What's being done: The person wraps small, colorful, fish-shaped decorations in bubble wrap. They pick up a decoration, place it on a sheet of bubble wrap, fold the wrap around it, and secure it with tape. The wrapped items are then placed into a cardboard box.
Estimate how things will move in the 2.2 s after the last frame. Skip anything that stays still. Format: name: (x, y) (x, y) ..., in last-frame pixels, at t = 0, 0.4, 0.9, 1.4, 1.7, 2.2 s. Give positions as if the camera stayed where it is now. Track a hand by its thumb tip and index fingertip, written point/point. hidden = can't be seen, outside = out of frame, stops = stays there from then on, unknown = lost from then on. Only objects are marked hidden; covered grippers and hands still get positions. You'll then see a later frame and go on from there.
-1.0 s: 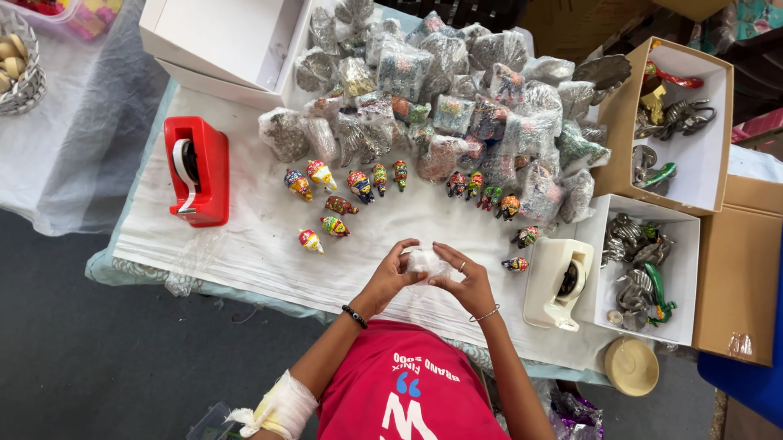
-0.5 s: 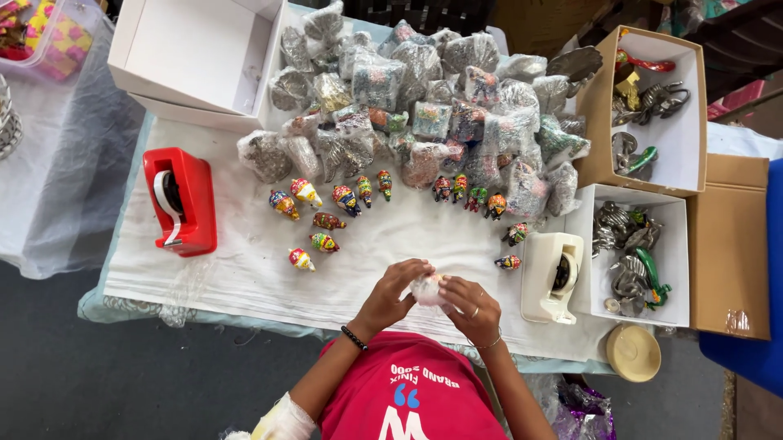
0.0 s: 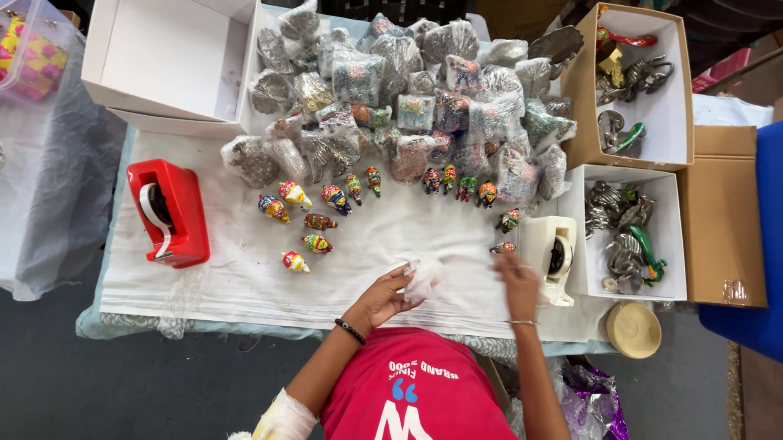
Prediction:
small bubble-wrapped decoration: (422, 279) (416, 273) (409, 269) (400, 266) stops
piece of clear tape: hidden (562, 289) (571, 317) (490, 304) (443, 297) (414, 272)
left hand: (411, 277)/(418, 265) (400, 271)/(413, 270) (396, 274)/(407, 267) (399, 276)/(392, 260) (407, 274)/(394, 250) (408, 277)/(396, 251)
right hand: (500, 260)/(498, 251) (562, 288)/(567, 290) (578, 318)/(571, 322) (549, 338)/(563, 344) (451, 300)/(452, 300) (418, 274)/(422, 282)

